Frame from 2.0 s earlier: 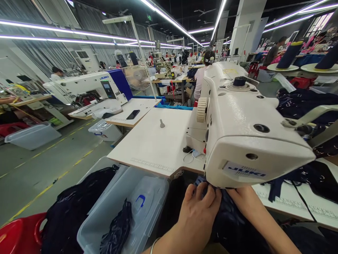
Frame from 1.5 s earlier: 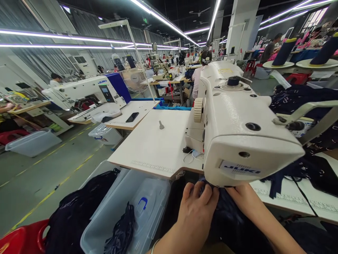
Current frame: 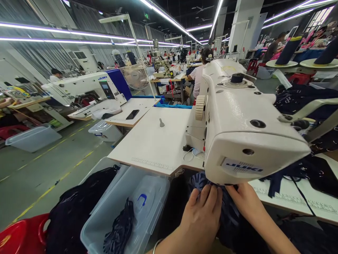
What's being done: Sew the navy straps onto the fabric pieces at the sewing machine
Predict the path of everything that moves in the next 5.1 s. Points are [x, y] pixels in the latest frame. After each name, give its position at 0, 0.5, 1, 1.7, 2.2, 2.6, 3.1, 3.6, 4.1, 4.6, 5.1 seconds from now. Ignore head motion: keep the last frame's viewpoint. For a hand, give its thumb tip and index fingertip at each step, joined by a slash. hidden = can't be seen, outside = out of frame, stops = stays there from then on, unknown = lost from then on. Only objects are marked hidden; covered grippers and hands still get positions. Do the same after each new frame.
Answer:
navy patterned fabric piece: [226, 210] [226, 209] [222, 204] [235, 208] [246, 233] [228, 222] [231, 229] [225, 227] [218, 224] [218, 224] [221, 224]
navy strap: hidden hidden hidden hidden hidden [280, 184] [300, 180] [270, 192] [241, 186] [232, 185] [235, 184]
left hand: [220, 207]/[220, 190] [218, 205]/[221, 190] [216, 205]/[217, 190] [213, 206]/[221, 192] [225, 210]/[220, 215] [219, 194]/[220, 188] [226, 207]/[225, 195] [224, 207]/[225, 195] [221, 209]/[228, 202] [223, 214]/[228, 203] [219, 211]/[227, 202]
right hand: [225, 179]/[225, 181] [225, 179]/[222, 177] [227, 175]/[222, 174] [276, 211]/[245, 199] [266, 186]/[260, 193] [282, 185]/[282, 187] [305, 180]/[304, 179] [259, 203]/[258, 201] [248, 183]/[234, 188] [224, 186]/[231, 194] [225, 184]/[223, 186]

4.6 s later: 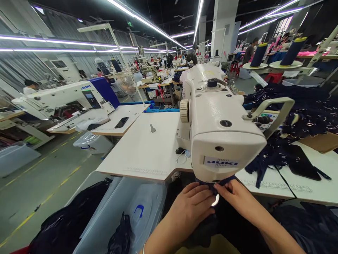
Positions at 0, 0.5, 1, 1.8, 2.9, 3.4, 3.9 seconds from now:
navy patterned fabric piece: [211, 222] [214, 222] [215, 222] [222, 220] [223, 218] [218, 219] [222, 217]
left hand: [216, 211]/[219, 200] [212, 209]/[218, 199] [215, 208]/[218, 198] [220, 204]/[214, 189] [220, 203]/[214, 186] [221, 207]/[211, 186] [219, 209]/[214, 190]
right hand: [215, 184]/[223, 191] [216, 182]/[215, 184] [218, 178]/[222, 187] [208, 167]/[207, 162] [212, 170]/[212, 173] unknown

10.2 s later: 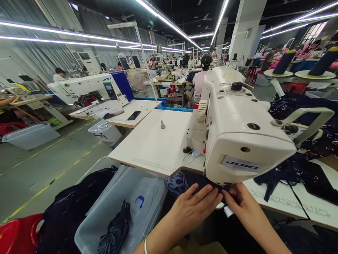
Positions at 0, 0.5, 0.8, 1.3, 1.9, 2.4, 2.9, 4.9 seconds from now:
navy patterned fabric piece: [203, 187] [205, 187] [217, 192] [215, 190] [214, 190] [215, 190] [214, 191] hidden
left hand: [206, 205]/[219, 198] [183, 189]/[193, 178] [209, 208]/[219, 199] [210, 208]/[217, 198] [209, 206]/[217, 195] [208, 205]/[217, 195] [208, 205]/[216, 194] [164, 204]/[158, 210]

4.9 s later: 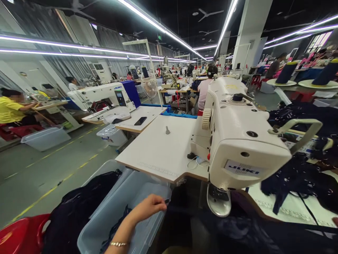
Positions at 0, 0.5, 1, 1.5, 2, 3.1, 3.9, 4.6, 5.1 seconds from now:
navy patterned fabric piece: hidden hidden [228, 231] [228, 233] [227, 235] [220, 232] [225, 237] [216, 221] [218, 221]
navy strap: [185, 210] [157, 206] [201, 207] hidden hidden hidden [234, 219] [250, 231] [243, 220]
left hand: [168, 209]/[162, 215] [137, 201]/[134, 203] [191, 192]/[191, 197] [218, 223]/[221, 226] [216, 223]/[221, 218] [211, 224]/[213, 222] [225, 239]/[226, 237] [225, 240]/[225, 231] [233, 238]/[225, 234]

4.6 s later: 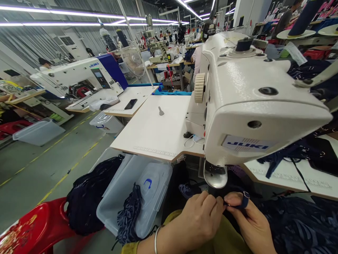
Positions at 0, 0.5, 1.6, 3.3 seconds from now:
navy patterned fabric piece: [211, 194] [213, 193] [220, 178] [217, 177]
navy strap: [244, 200] [237, 191] hidden hidden
left hand: [220, 209]/[221, 202] [227, 208]/[220, 204] [218, 190]/[222, 181] [222, 185]/[218, 171]
right hand: [227, 205]/[227, 205] [228, 199]/[225, 197] [225, 163]/[222, 163] [221, 156]/[218, 160]

